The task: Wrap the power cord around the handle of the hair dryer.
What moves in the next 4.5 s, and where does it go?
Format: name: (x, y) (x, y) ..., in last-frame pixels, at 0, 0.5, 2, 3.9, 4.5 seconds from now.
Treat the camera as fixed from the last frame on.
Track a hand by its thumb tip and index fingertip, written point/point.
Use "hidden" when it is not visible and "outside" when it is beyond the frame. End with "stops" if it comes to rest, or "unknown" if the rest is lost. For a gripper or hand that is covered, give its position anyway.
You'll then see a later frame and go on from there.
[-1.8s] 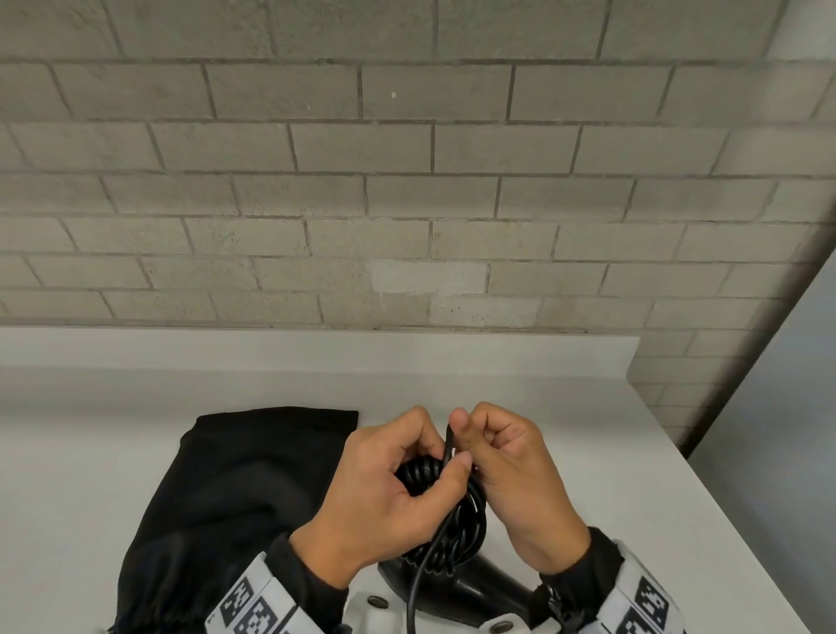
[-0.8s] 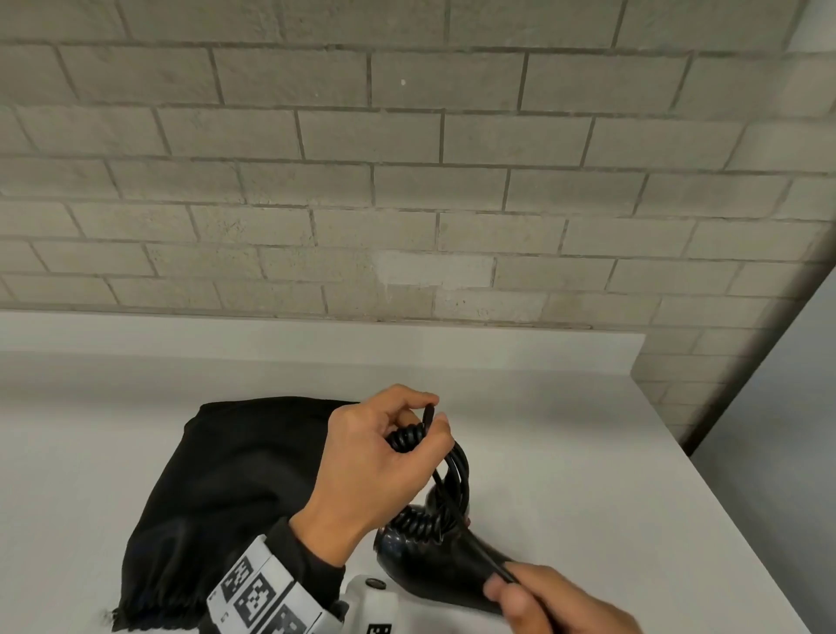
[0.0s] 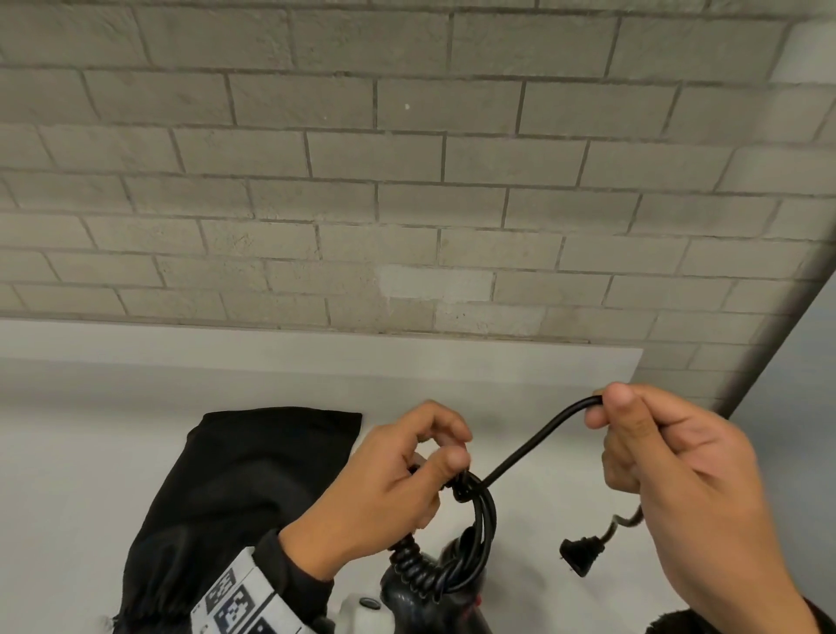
black hair dryer: (435, 604) (436, 616) (436, 627) hidden hidden
black power cord with plug: (451, 529) (453, 557) (414, 534) hidden hidden
left hand: (487, 461)/(478, 450) (502, 579)/(492, 506) (457, 505)/(443, 471) unknown
right hand: (627, 400)/(584, 424) (623, 399)/(585, 428) (548, 494)/(532, 501) unknown

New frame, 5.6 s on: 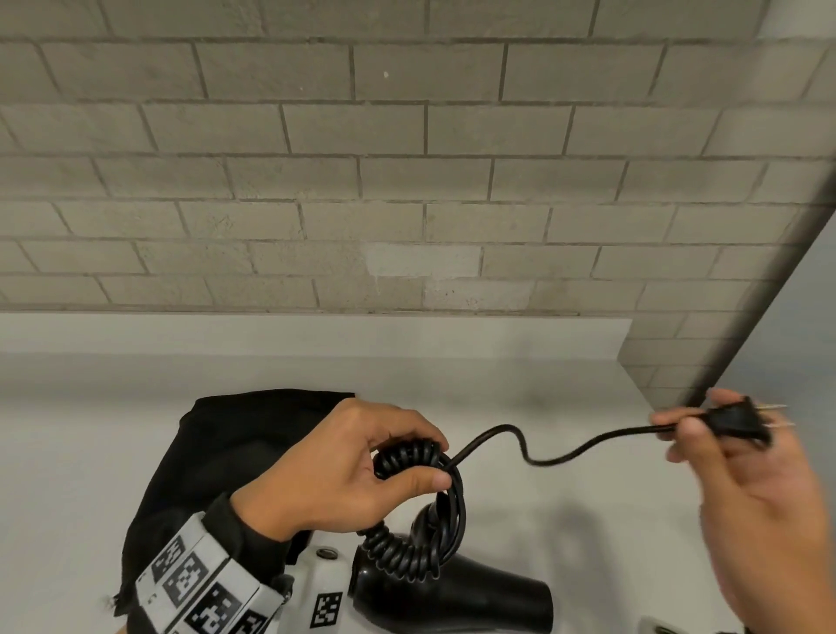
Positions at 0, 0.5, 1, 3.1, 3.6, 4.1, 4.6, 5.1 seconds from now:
black hair dryer: hidden (432, 596) (429, 611) (432, 503) (442, 526) (440, 531) (437, 525) (420, 523)
black power cord with plug: hidden (416, 508) (421, 522) (428, 421) (432, 460) (433, 473) (429, 462) (417, 455)

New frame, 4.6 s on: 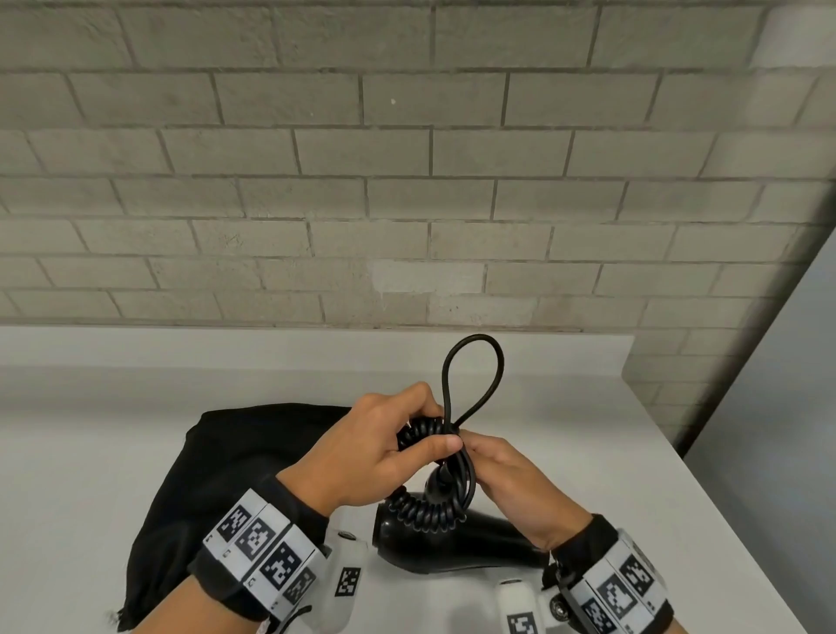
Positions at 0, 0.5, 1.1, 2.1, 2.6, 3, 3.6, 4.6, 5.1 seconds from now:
black hair dryer: (441, 541) (425, 539) (429, 577) (433, 550) (455, 557) (450, 558) (451, 577) (433, 578) (437, 570)
black power cord with plug: (434, 477) (422, 471) (429, 479) (434, 455) (446, 482) (438, 489) (437, 500) (424, 481) (428, 472)
left hand: (459, 438)/(439, 433) (455, 422)/(429, 426) (459, 428)/(436, 435) (446, 410)/(418, 393) (460, 430)/(470, 417) (467, 455)/(437, 456) (458, 452)/(428, 463) (441, 421)/(418, 448) (453, 417)/(438, 439)
right hand: (451, 436)/(422, 437) (442, 449)/(421, 428) (415, 517)/(411, 444) (567, 393)/(539, 411) (607, 311)/(566, 326) (599, 306)/(576, 315) (494, 416)/(494, 411) (429, 457)/(410, 443) (434, 469)/(419, 439)

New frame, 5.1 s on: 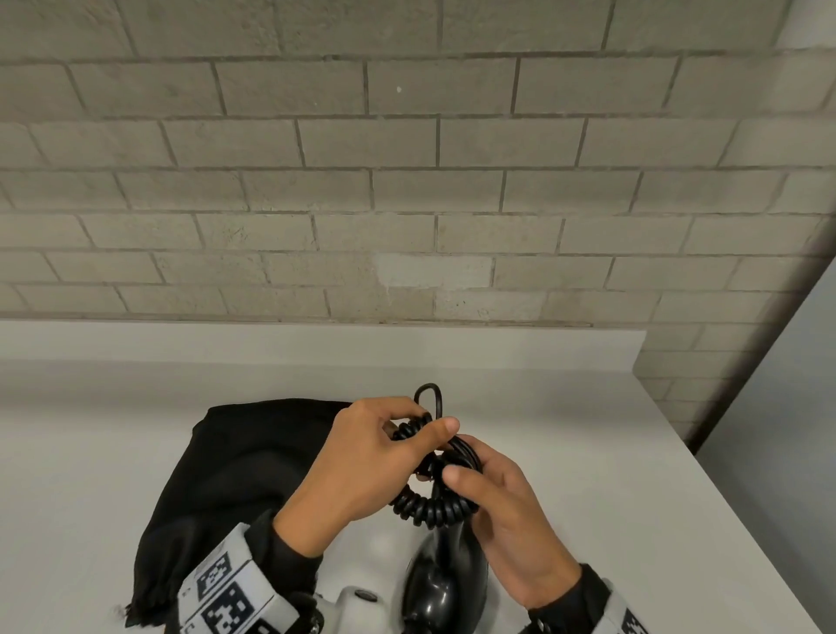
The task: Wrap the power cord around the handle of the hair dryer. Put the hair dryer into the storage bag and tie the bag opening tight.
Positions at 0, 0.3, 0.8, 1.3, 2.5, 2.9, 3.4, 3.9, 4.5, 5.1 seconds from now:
black hair dryer: (444, 575) (449, 577) (450, 577) (440, 564) (442, 571) (441, 576) (428, 581) (419, 586) (420, 589) (413, 570)
black power cord with plug: (435, 473) (433, 475) (441, 475) (431, 465) (426, 469) (432, 480) (432, 489) (420, 506) (416, 510) (463, 472)
left hand: (462, 417)/(446, 439) (459, 421)/(444, 442) (460, 419)/(439, 453) (435, 402)/(408, 439) (424, 396)/(404, 440) (440, 409)/(413, 448) (457, 410)/(426, 436) (473, 426)/(438, 438) (476, 445)/(434, 435) (452, 434)/(459, 421)
right hand: (441, 470)/(425, 439) (432, 489)/(435, 438) (424, 476)/(431, 458) (522, 399)/(505, 428) (542, 516)/(530, 461) (498, 450)/(479, 441) (480, 473)/(431, 450) (423, 505)/(405, 470) (408, 522)/(386, 462) (444, 463)/(458, 425)

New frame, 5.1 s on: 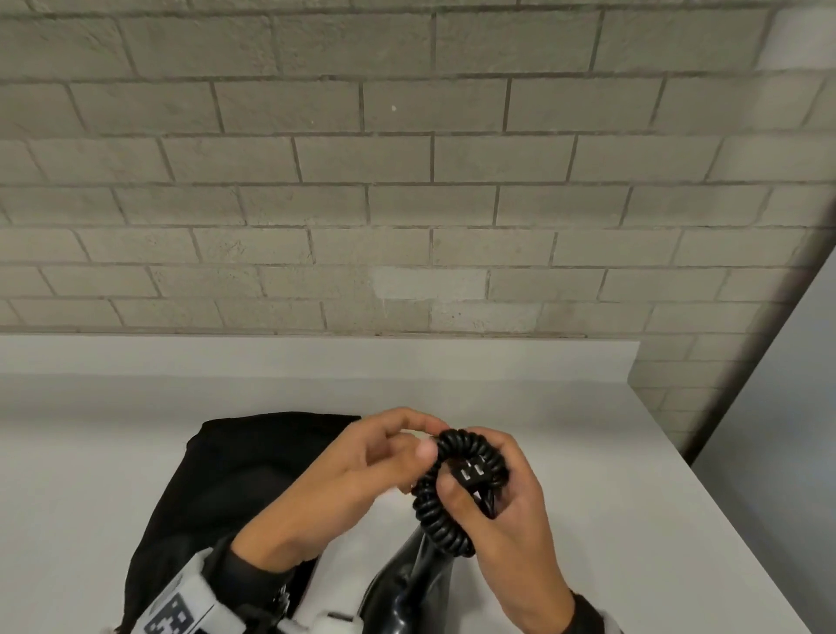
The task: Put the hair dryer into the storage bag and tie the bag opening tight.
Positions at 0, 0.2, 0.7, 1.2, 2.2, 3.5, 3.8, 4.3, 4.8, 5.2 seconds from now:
black hair dryer: (409, 588) (413, 559) (440, 536) (416, 522) (408, 524) (381, 596) (391, 553) (411, 552) (431, 574) (425, 554)
black power cord with plug: (458, 488) (470, 474) (562, 561) outside outside outside outside outside outside (452, 605)
black drawstring storage bag: (229, 503) (229, 503) (229, 503) (229, 503) (229, 503) (327, 484) (326, 477) (354, 481) (367, 481) (367, 481)
left hand: (446, 450)/(454, 435) (472, 591)/(455, 451) (469, 582)/(488, 538) (453, 583)/(484, 559) outside/(183, 602) (350, 529)/(361, 523) (355, 536)/(362, 525) (377, 568)/(372, 525) (366, 543)/(340, 533) (391, 565)/(383, 537)
right hand: (439, 479)/(453, 440) (465, 470)/(475, 427) (556, 579)/(562, 512) outside (411, 565)/(434, 514) outside/(406, 586) (417, 582)/(415, 560) (404, 561)/(421, 531) outside/(481, 633) (446, 629)/(443, 578)

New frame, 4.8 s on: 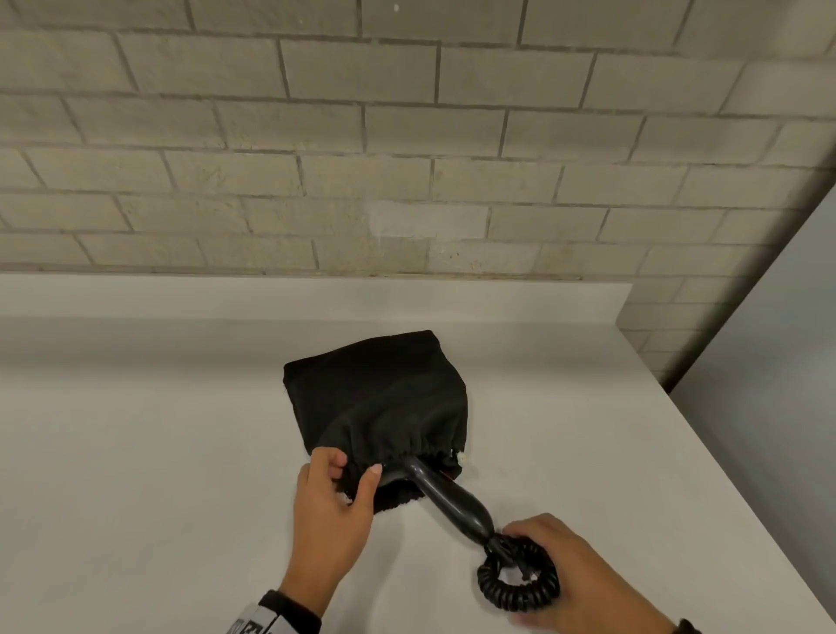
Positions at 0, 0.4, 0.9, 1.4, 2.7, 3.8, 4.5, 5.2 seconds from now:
black hair dryer: (441, 494) (437, 476) hidden hidden hidden hidden hidden hidden
black power cord with plug: (517, 575) (463, 519) (431, 468) hidden hidden hidden hidden hidden
black drawstring storage bag: (380, 410) (383, 410) (362, 410) (362, 413) (455, 463) (458, 477) (464, 475) (464, 471)
left hand: (377, 469)/(351, 461) (403, 488)/(395, 463) (406, 467)/(407, 443) (413, 484)/(419, 457) (427, 502)/(427, 493) (377, 598)/(373, 575) (302, 561)/(300, 546) (434, 460)/(403, 434)
right hand: (509, 612)/(490, 542) (459, 539)/(456, 496) (423, 478)/(429, 442) (406, 494)/(394, 482) (518, 571)/(559, 576) (529, 590)/(533, 589) (646, 630)/(643, 628) (505, 476)/(522, 465)

